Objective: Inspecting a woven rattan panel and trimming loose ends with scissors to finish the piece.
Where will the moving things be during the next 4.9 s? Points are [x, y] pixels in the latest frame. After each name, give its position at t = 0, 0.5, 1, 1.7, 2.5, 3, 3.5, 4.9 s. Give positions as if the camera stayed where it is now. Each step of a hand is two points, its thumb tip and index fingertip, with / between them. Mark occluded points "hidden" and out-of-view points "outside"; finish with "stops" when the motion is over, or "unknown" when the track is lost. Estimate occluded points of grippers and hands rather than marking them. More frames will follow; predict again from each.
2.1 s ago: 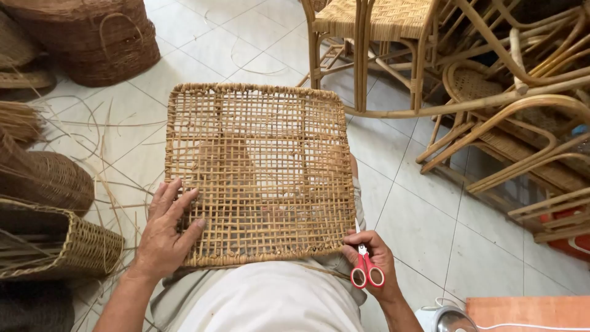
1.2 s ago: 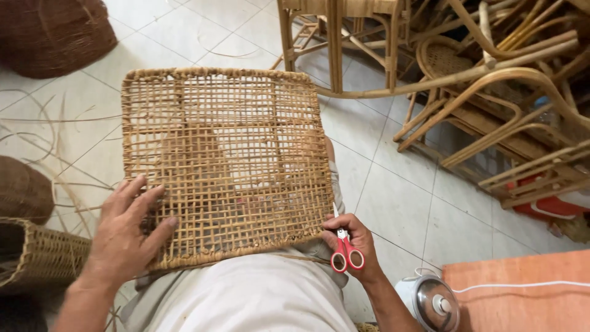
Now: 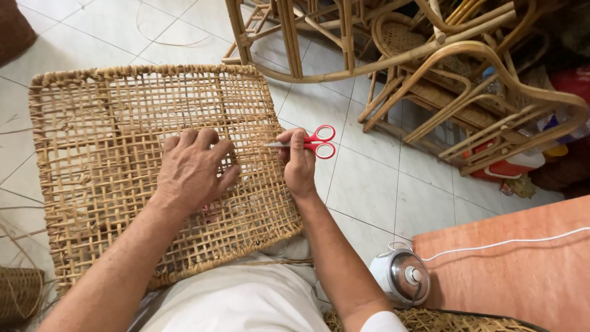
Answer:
square woven rattan panel: [161, 172] [160, 176] [161, 176] [168, 172] [171, 172] [172, 173] [181, 174] [186, 169]
red-handled scissors: [305, 144] [290, 150] [287, 152] [263, 150] [270, 148] [264, 150] [241, 148] [239, 146]
left hand: [234, 165]/[225, 153] [241, 164]/[231, 152] [242, 164]/[231, 154] [222, 168]/[208, 153] [224, 165]/[206, 154] [224, 167]/[206, 155] [205, 174]/[185, 156] [182, 177]/[157, 157]
right hand: [300, 133]/[279, 140] [274, 139]/[268, 148] [270, 142]/[266, 151] [244, 139]/[240, 147] [248, 141]/[245, 152] [244, 142]/[242, 153] [216, 143]/[215, 151] [212, 142]/[212, 152]

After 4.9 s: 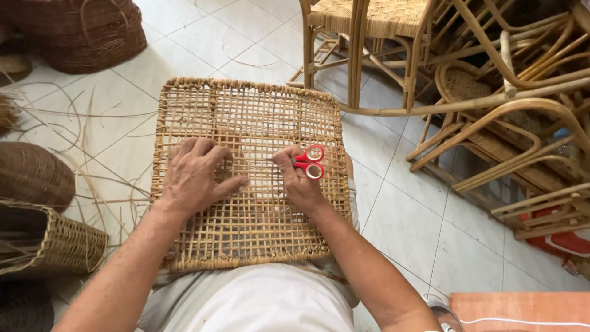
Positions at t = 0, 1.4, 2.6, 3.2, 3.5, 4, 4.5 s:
red-handled scissors: [299, 160] [289, 162] [258, 156] [225, 159] [219, 166] stops
left hand: [245, 179]/[228, 158] [232, 184]/[216, 159] [215, 181]/[190, 156] [198, 179]/[179, 159] [199, 178]/[180, 159] [199, 178]/[183, 164] [201, 176]/[184, 166]
right hand: [277, 153]/[274, 162] [265, 156]/[264, 161] [232, 154]/[231, 157] [204, 158]/[202, 163] [199, 162]/[200, 167] stops

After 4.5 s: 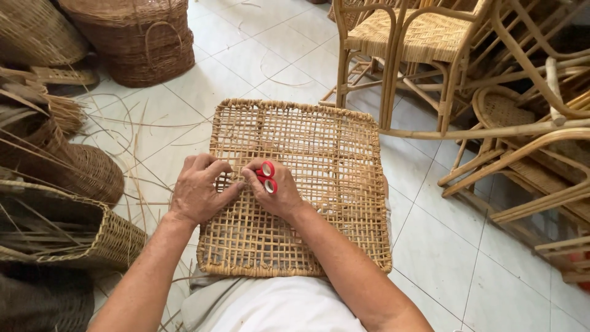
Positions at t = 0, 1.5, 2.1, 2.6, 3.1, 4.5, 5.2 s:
square woven rattan panel: [295, 186] [288, 189] [275, 187] [271, 186] [271, 187] [270, 189] [282, 188]
red-handled scissors: [260, 174] [375, 239] [379, 202] [367, 181] [367, 183] [377, 185] [380, 184]
left hand: [243, 182]/[228, 172] [232, 189]/[210, 150] [320, 192]/[313, 170] [328, 184]/[319, 174] [326, 185]/[317, 178] [333, 191]/[335, 181] [299, 187]/[296, 169]
right hand: [245, 171]/[244, 175] [358, 234]/[350, 227] [373, 192]/[362, 193] [357, 169]/[351, 177] [357, 169]/[352, 179] [371, 171]/[362, 181] [376, 168]/[364, 172]

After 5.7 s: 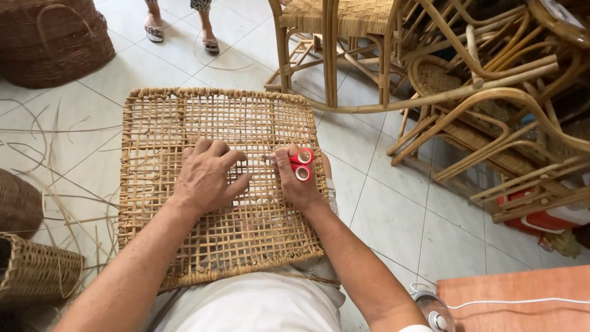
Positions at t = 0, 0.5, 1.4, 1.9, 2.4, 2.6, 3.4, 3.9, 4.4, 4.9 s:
square woven rattan panel: [221, 183] [222, 183] [225, 183] [229, 182] [230, 182] [230, 181] [232, 179] stops
red-handled scissors: [292, 160] [286, 161] [297, 161] [264, 162] [261, 163] [265, 161] [222, 161] [218, 163] [226, 160] [202, 163]
left hand: [249, 174]/[242, 160] [248, 172]/[239, 163] [230, 179]/[213, 163] [218, 176]/[204, 163] [219, 176]/[204, 165] [217, 178]/[204, 164] [200, 181]/[175, 164] [199, 180]/[178, 166] [181, 183]/[153, 162] [174, 183]/[156, 162]
right hand: [277, 151]/[272, 160] [273, 151]/[271, 162] [284, 147]/[276, 157] [245, 153]/[245, 163] [244, 154]/[245, 166] [248, 151]/[246, 162] [200, 154]/[203, 163] [196, 156]/[203, 166] [203, 150]/[203, 161] [178, 159]/[185, 167]

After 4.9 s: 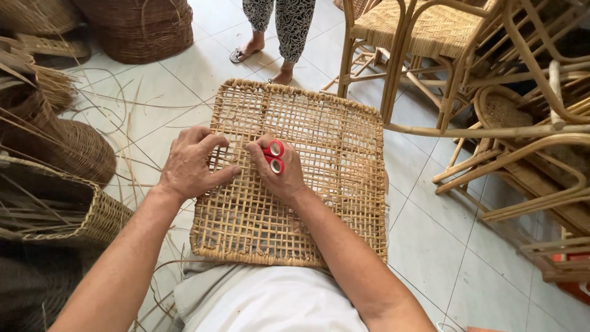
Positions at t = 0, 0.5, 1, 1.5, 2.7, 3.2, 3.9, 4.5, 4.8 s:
square woven rattan panel: [294, 172] [293, 174] [295, 174] [295, 175] [291, 180] [279, 179] [276, 180] [279, 180] [285, 179]
red-handled scissors: [268, 154] [267, 156] [260, 159] [256, 160] [365, 219] [403, 179] [385, 174] [388, 178] [375, 168]
left hand: [239, 168]/[226, 146] [239, 168]/[227, 150] [236, 169]/[220, 153] [238, 168]/[218, 156] [286, 181]/[285, 163] [335, 176]/[327, 163] [340, 174]/[327, 163] [331, 179]/[321, 161] [316, 173]/[304, 154]
right hand: [249, 147]/[252, 155] [250, 149]/[253, 158] [240, 153]/[245, 161] [238, 155]/[242, 160] [351, 207]/[340, 208] [403, 162]/[383, 168] [378, 156]/[366, 166] [381, 159]/[369, 167] [363, 151]/[351, 162]

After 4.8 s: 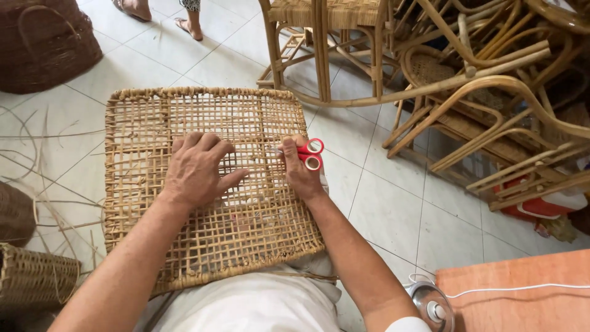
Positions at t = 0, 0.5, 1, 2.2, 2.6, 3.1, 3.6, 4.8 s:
red-handled scissors: [301, 152] [289, 152] [290, 152] [248, 154] [248, 156] [197, 160] [207, 161] [185, 162]
left hand: [245, 170]/[229, 153] [245, 165]/[229, 155] [246, 168]/[229, 156] [210, 172]/[195, 160] [176, 174]/[157, 156] [171, 174]/[158, 159] [171, 176]/[148, 154] [159, 174]/[149, 161]
right hand: [285, 137]/[278, 151] [269, 140]/[267, 151] [269, 140]/[267, 152] [225, 143]/[227, 157] [224, 145]/[225, 156] [173, 155]/[176, 160] [182, 153]/[184, 163] [159, 158]/[167, 164]

